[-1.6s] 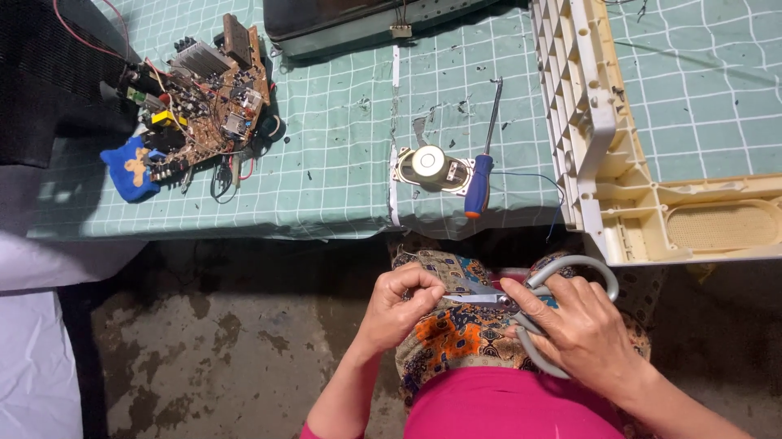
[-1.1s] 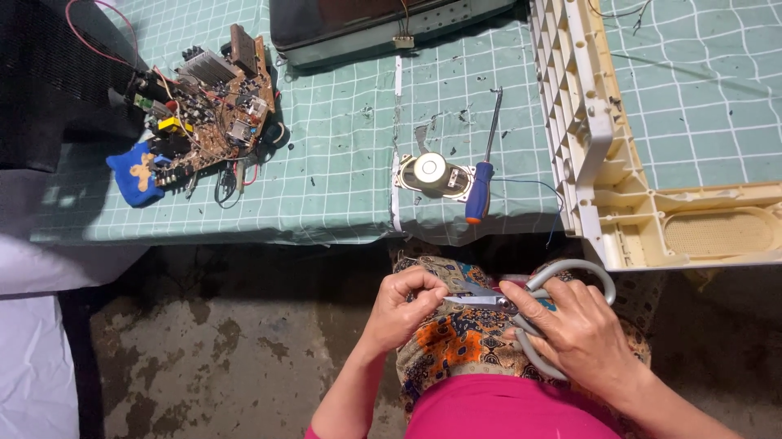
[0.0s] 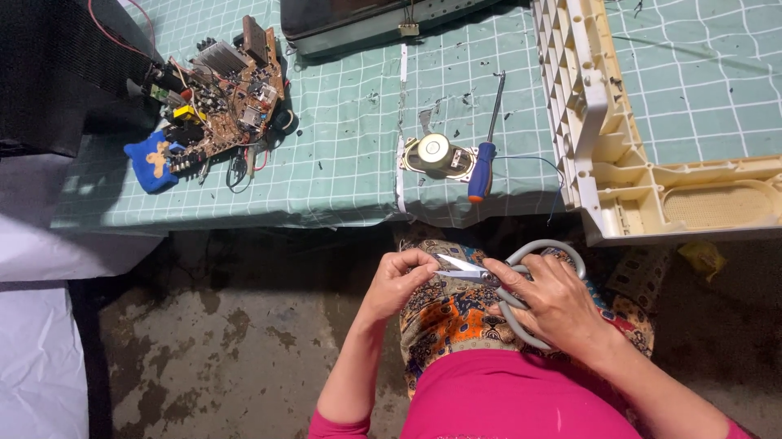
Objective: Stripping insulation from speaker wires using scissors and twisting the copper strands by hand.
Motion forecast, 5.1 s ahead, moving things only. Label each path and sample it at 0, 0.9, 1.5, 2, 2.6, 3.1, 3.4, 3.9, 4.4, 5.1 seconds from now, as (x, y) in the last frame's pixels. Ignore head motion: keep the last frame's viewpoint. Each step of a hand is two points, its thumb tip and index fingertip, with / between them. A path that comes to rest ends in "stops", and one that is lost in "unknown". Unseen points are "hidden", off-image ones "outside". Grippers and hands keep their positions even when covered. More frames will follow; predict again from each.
gray-handled scissors: (502, 280) (501, 279) (501, 279) (501, 277) (501, 275) (489, 281) (484, 280) (483, 282) stops
short thin wire: (436, 270) (436, 269) (436, 270) (435, 269) (436, 268) (447, 266) stops
left hand: (437, 272)/(436, 276) (435, 269)/(439, 273) (437, 269)/(440, 274) (433, 268)/(438, 273) (436, 268)/(441, 271) (448, 273)/(457, 269) (451, 269)/(458, 265) (450, 270)/(455, 268) (450, 270)/(458, 272) (455, 270)/(456, 266)
right hand: (494, 302)/(484, 258) (489, 331)/(489, 259) (489, 323)/(487, 257) (489, 322)/(489, 256) (490, 319)/(491, 255) (475, 320)/(481, 255) (468, 330)/(478, 254) (468, 334)/(474, 259) (467, 336)/(473, 260) (473, 313)/(480, 263)

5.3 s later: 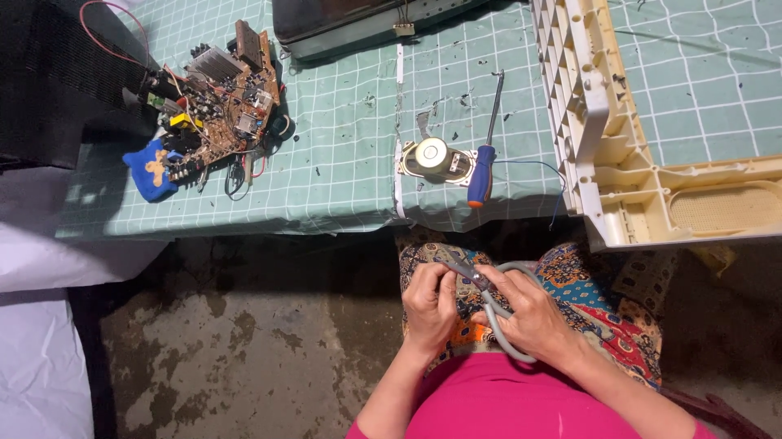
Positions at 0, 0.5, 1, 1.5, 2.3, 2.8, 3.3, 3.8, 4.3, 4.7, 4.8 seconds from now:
short thin wire: (448, 268) (448, 267) (449, 268) (452, 272) (452, 271) (455, 275) (461, 268) (458, 271) (462, 269) stops
left hand: (451, 275)/(452, 270) (453, 270)/(457, 270) (454, 273)/(461, 269) (457, 276)/(464, 278) (456, 276)/(456, 270) (458, 281)/(460, 284) (462, 273)/(465, 268) (459, 280)/(464, 278) (462, 273)/(463, 273) (465, 269)/(469, 266) (464, 270)/(468, 267)
right hand: (474, 319)/(480, 267) (475, 318)/(481, 266) (470, 338)/(480, 263) (475, 323)/(482, 272) (472, 341)/(482, 264) (478, 327)/(483, 276) (482, 317)/(489, 270) (477, 340)/(487, 270) (483, 324)/(491, 274) (484, 319)/(496, 269) (484, 319)/(497, 268)

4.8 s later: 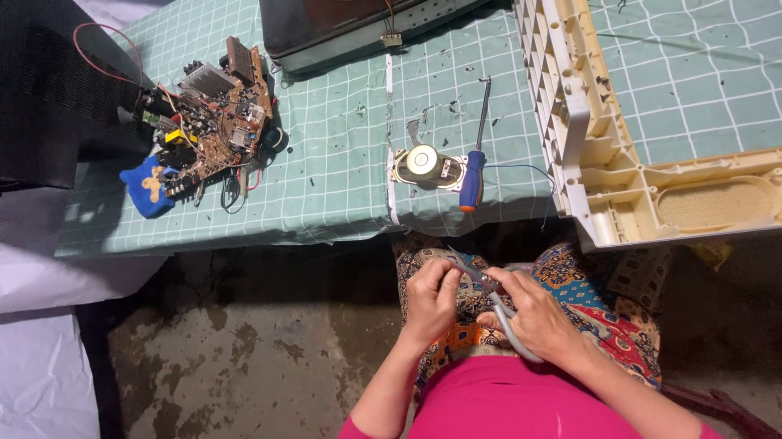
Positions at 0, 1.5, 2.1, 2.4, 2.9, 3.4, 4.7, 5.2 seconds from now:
gray-handled scissors: (492, 293) (489, 289) (489, 302) (484, 309) (480, 311) (481, 313) (491, 310) (489, 301)
short thin wire: (456, 267) (462, 272) (469, 281) (463, 286) (457, 285) (461, 291) (456, 283) (454, 275)
left hand: (456, 274)/(461, 270) (465, 279)/(465, 270) (471, 286)/(467, 285) (464, 289)/(462, 290) (458, 288)/(457, 288) (465, 293)/(464, 294) (453, 290)/(464, 283) (456, 281)/(464, 283)
right hand: (479, 321)/(490, 270) (472, 308)/(487, 263) (475, 324)/(490, 269) (479, 324)/(482, 282) (485, 339)/(480, 286) (477, 337)/(484, 292) (491, 332)/(492, 292) (492, 325)/(494, 284)

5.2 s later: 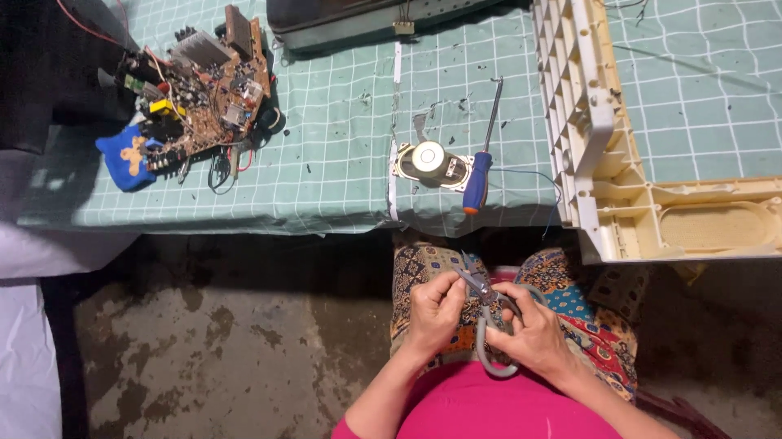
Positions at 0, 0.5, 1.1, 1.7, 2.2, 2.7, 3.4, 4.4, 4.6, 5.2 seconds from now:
gray-handled scissors: (490, 305) (494, 306) (494, 295) (498, 295) (502, 293) (503, 298) stops
short thin wire: (461, 278) (463, 269) (468, 265) (473, 260) (479, 261) (478, 270) (481, 274) (475, 272) (480, 269) (471, 269)
left hand: (462, 285)/(470, 287) (462, 276)/(468, 280) (467, 273)/(473, 269) (471, 269)/(476, 263) (477, 269)/(482, 263) (478, 277)/(482, 272) (479, 280)/(483, 272) (475, 276)/(478, 269) (476, 274)/(476, 266) (469, 276)/(475, 271)
right hand: (492, 329)/(497, 288) (492, 336)/(480, 290) (473, 343)/(492, 264) (486, 343)/(489, 269) (485, 348)/(494, 263) (484, 365)/(500, 265) (489, 327)/(496, 276) (495, 329)/(495, 279) (497, 324)/(491, 277) (491, 329)/(493, 277)

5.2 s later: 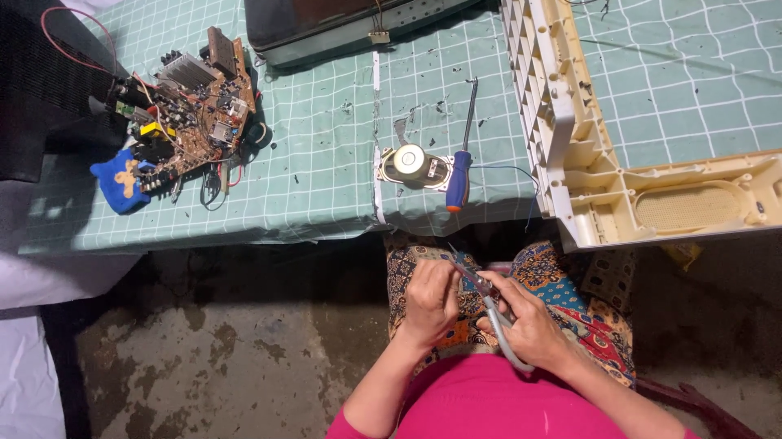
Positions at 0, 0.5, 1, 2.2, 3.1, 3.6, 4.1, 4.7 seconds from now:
right hand: (481, 325)/(480, 274) (479, 324)/(482, 273) (480, 322)/(483, 272) (483, 318)/(486, 272) (474, 341)/(485, 269) (482, 320)/(488, 272) (483, 319)/(489, 266) (478, 339)/(487, 263)

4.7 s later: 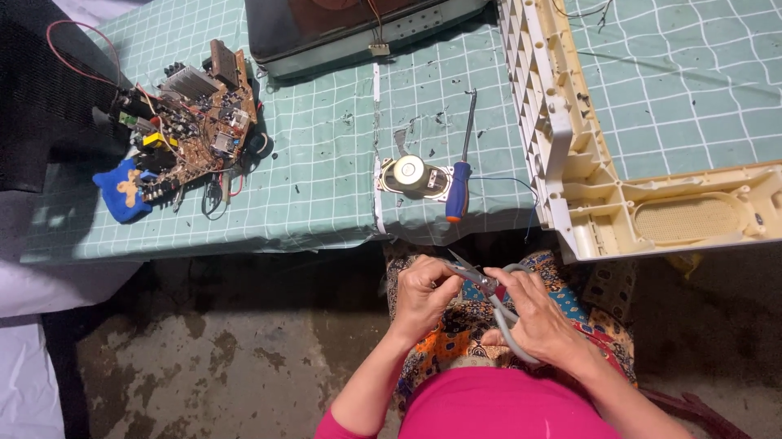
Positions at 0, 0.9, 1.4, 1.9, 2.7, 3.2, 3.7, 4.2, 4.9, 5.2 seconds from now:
gray-handled scissors: (495, 298) (494, 296) (491, 296) (485, 304) (482, 312) (483, 310) (485, 310) (491, 315) (493, 304) (489, 311)
left hand: (460, 281)/(462, 280) (463, 278)/(464, 281) (456, 280)/(464, 280) (463, 288)/(456, 293) (479, 325)/(467, 282) (479, 320)/(474, 297) (479, 335)/(475, 308) (474, 326)/(481, 307) (487, 316)/(492, 297) (476, 309)/(484, 291)
right hand: (479, 346)/(487, 271) (480, 321)/(487, 273) (471, 342)/(487, 265) (475, 337)/(484, 273) (498, 318)/(492, 294) (502, 318)/(495, 292) (502, 316)/(495, 291) (513, 314)/(507, 295) (487, 307)/(501, 268) (483, 300)/(490, 260)

